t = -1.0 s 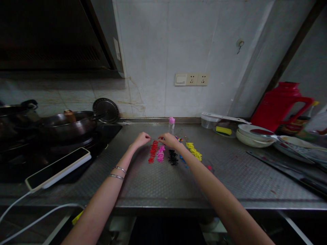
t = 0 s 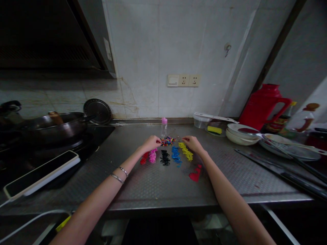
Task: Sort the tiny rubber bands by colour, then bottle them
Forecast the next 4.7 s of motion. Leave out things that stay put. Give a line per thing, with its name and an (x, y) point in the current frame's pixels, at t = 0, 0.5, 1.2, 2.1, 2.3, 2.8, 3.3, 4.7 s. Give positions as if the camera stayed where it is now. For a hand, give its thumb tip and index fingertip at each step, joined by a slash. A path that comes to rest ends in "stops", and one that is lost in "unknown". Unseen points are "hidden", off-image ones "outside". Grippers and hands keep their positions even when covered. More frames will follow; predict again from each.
tiny red rubber band: hidden hidden (166, 141) (147, 142) hidden hidden hidden hidden
left hand: (161, 144)/(162, 145) (166, 146)/(167, 146) (165, 143)/(166, 144) (147, 141)/(148, 143) (146, 144)/(146, 145) (143, 143)/(144, 143) stops
right hand: (184, 140)/(182, 140) (184, 140)/(183, 140) (185, 141)/(183, 140) (183, 141)/(181, 141) (183, 141)/(181, 141) (180, 139)/(176, 138) (175, 140)/(174, 140) (177, 137)/(175, 137)

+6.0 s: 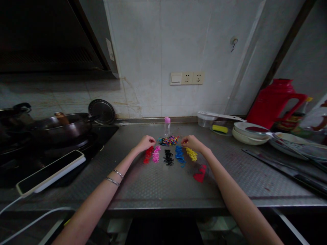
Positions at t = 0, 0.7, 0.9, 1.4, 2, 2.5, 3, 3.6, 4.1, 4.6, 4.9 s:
tiny yellow rubber band: hidden hidden hidden hidden hidden hidden (177, 141) (181, 145) (186, 148) (188, 146) hidden
tiny black rubber band: hidden hidden hidden hidden hidden hidden hidden hidden hidden (160, 136) (175, 147)
left hand: (154, 143)/(156, 143) (166, 144)/(167, 144) (167, 142)/(167, 142) (176, 149)/(176, 149) (158, 137)/(158, 138) (158, 138)/(158, 138) (156, 138)/(157, 139) (156, 140)/(157, 141) (157, 139)/(158, 140) (160, 135)/(161, 136) (174, 148)/(176, 149)
right hand: (184, 145)/(182, 145) (184, 144)/(182, 144) (184, 143)/(182, 144) (186, 142)/(183, 142) (182, 142)/(178, 141) (178, 141)/(174, 141) (182, 143)/(177, 142) (187, 148)/(181, 148) (190, 150)/(185, 150) (193, 148)/(187, 147) (190, 143)/(185, 143)

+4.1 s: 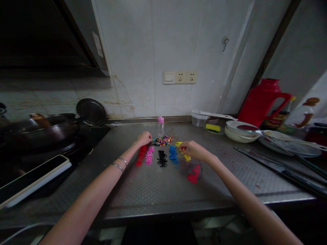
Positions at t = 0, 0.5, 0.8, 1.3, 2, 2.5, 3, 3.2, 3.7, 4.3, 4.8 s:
tiny black rubber band: hidden (153, 137) (169, 147) (167, 151) hidden hidden hidden hidden hidden hidden hidden
left hand: (151, 140)/(152, 140) (153, 136)/(154, 137) (168, 149)/(169, 150) (167, 152)/(169, 152) (141, 136)/(141, 136) (141, 136)/(141, 137) (146, 140)/(148, 138) (140, 137)/(142, 136) (140, 138)/(141, 138) (151, 141)/(153, 141) (154, 139)/(156, 139)
right hand: (184, 151)/(178, 151) (186, 149)/(181, 147) (184, 143)/(179, 143) (173, 143)/(171, 143) (171, 142)/(171, 142) (168, 137)/(169, 137) (160, 136)/(160, 136) (153, 140)/(153, 140) (158, 142)/(157, 142) (173, 139)/(172, 139) (176, 137)/(174, 137)

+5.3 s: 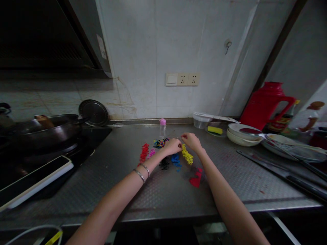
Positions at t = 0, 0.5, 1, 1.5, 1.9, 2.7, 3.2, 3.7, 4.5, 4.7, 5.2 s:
tiny red rubber band: hidden hidden hidden (172, 139) (148, 140) hidden hidden hidden hidden hidden hidden
left hand: (181, 149)/(182, 148) (154, 141)/(155, 142) (144, 139)/(145, 139) (143, 140)/(145, 140) (142, 139)/(144, 140) (147, 139)/(149, 138) (146, 138)/(147, 137) (145, 137)/(146, 137) (143, 138)/(144, 137) (144, 138)/(145, 138) (156, 146)/(158, 145)
right hand: (183, 138)/(181, 138) (181, 140)/(178, 140) (175, 143)/(173, 142) (176, 140)/(173, 139) (152, 143)/(148, 140) (176, 138)/(174, 138) (176, 139)/(175, 140) (177, 138)/(177, 139) (146, 154)/(143, 154) (156, 147)/(153, 145) (177, 142)/(175, 141)

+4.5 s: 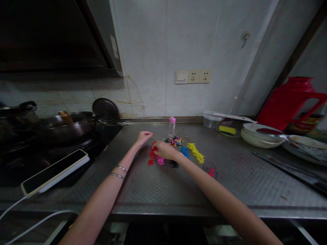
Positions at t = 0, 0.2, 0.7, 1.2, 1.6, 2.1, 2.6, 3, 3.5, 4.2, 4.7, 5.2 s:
left hand: (152, 136)/(154, 135) (153, 136)/(155, 135) (165, 143)/(167, 143) (167, 142)/(169, 142) (182, 141)/(183, 142) (183, 140)/(183, 141) (161, 136)/(162, 136) (159, 136)/(160, 137) (160, 137)/(161, 138) (167, 139)/(168, 140) (179, 145)/(180, 147) (177, 142)/(179, 142)
right hand: (156, 151)/(153, 150) (166, 144)/(163, 143) (187, 140)/(184, 139) (189, 140)/(186, 139) (194, 138)/(191, 136) (195, 139)/(192, 138) (183, 145)/(180, 143) (181, 147)/(178, 145) (181, 141)/(179, 137) (195, 142)/(191, 138) stops

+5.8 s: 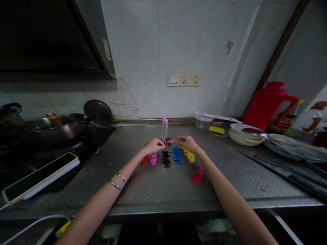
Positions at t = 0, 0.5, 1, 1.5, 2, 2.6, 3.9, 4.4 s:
left hand: (166, 147)/(167, 149) (155, 140)/(156, 141) (155, 140)/(156, 142) (159, 143)/(161, 143) (170, 144)/(171, 145) (171, 141)/(172, 141) (151, 141)/(152, 143) (150, 141)/(151, 143)
right hand: (181, 142)/(177, 140) (174, 145)/(170, 143) (177, 142)/(173, 140) (183, 143)/(179, 142) (184, 143)/(180, 142) (184, 143)/(180, 141) (179, 141)/(175, 139) (174, 140)/(173, 141)

